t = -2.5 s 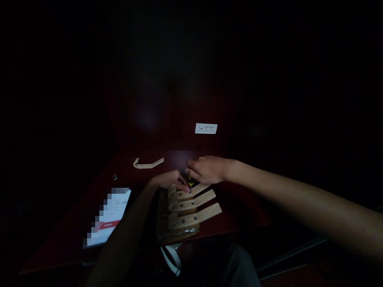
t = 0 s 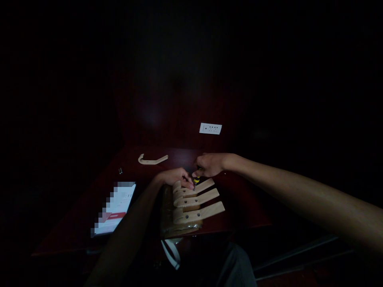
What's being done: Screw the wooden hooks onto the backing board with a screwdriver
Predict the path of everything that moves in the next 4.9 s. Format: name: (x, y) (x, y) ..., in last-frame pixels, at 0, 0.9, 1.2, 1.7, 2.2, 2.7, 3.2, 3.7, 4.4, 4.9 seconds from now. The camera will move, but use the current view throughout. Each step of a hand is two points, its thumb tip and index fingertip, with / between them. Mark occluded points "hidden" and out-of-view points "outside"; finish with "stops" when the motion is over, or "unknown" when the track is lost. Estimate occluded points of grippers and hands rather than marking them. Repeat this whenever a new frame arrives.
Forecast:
right hand: (194, 176)/(201, 173) (195, 176)/(201, 174) (200, 181)/(197, 174) (201, 179)/(197, 174) (200, 182)/(200, 174) (200, 182)/(199, 173) (201, 180)/(196, 173) (202, 184)/(197, 174) (197, 177)/(195, 173) (195, 172)/(194, 169)

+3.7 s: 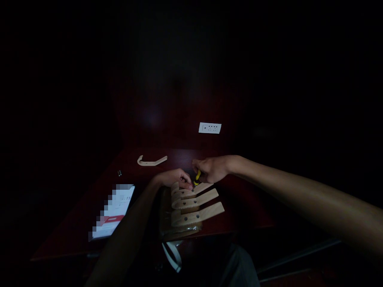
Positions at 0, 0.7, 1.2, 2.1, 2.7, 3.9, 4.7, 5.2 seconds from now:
right hand: (202, 185)/(197, 175) (197, 179)/(195, 175) (195, 173)/(194, 170) (196, 171)/(199, 170) (194, 176)/(194, 174) (190, 170)/(198, 170) (202, 181)/(201, 177) (200, 181)/(196, 178)

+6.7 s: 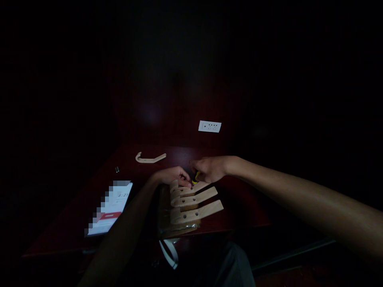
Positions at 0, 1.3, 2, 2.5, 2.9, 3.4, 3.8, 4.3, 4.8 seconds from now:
right hand: (199, 182)/(195, 175) (192, 176)/(201, 173) (198, 182)/(198, 172) (195, 182)/(198, 172) (193, 177)/(199, 173) (192, 175)/(195, 171) (195, 171)/(193, 171) stops

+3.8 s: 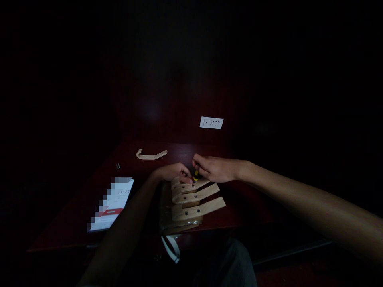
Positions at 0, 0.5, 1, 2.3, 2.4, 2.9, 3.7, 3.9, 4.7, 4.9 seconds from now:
yellow and black screwdriver: (196, 175) (196, 178) (198, 176) (205, 168) (209, 165) (212, 174) (202, 194) (200, 195) (185, 184) (179, 181)
backing board with wooden hooks: (181, 205) (181, 205) (181, 205) (183, 201) (183, 201) (185, 190) (179, 191) stops
left hand: (193, 184)/(191, 184) (192, 184)/(192, 185) (193, 184)/(193, 184) (185, 189)/(185, 173) (186, 197)/(181, 174) (181, 178)/(190, 163) (169, 195)/(176, 177) (168, 197)/(175, 178) (170, 191)/(175, 173) (171, 190)/(174, 173)
right hand: (197, 169)/(195, 169) (198, 172)/(198, 172) (197, 172)/(198, 171) (198, 170)/(203, 172) (204, 165)/(205, 167) (220, 177)/(215, 174) (197, 195)/(196, 194) (194, 196)/(195, 196) (182, 194)/(182, 192) (173, 192)/(184, 191)

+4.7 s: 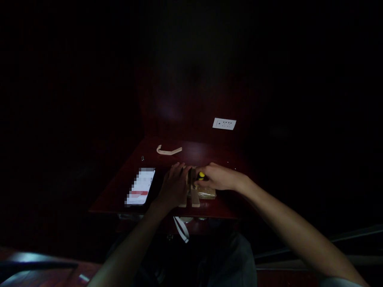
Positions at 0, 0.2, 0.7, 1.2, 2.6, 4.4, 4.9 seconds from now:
yellow and black screwdriver: (199, 177) (195, 174) (213, 164) (230, 183) (228, 194) (222, 200) (222, 200)
curved wooden hook: (169, 152) (169, 152) (169, 152) (170, 152) (207, 181) (204, 186) (205, 186)
left hand: (186, 182)/(191, 167) (187, 181)/(190, 167) (187, 177)/(191, 163) (169, 146)/(165, 143) (209, 166)/(212, 166) (206, 172)/(209, 169) unknown
right hand: (197, 185)/(197, 183) (190, 182)/(198, 183) (210, 163)/(212, 168) (234, 184)/(230, 182) (219, 192)/(218, 199) (211, 199)/(213, 206) (211, 198)/(213, 206)

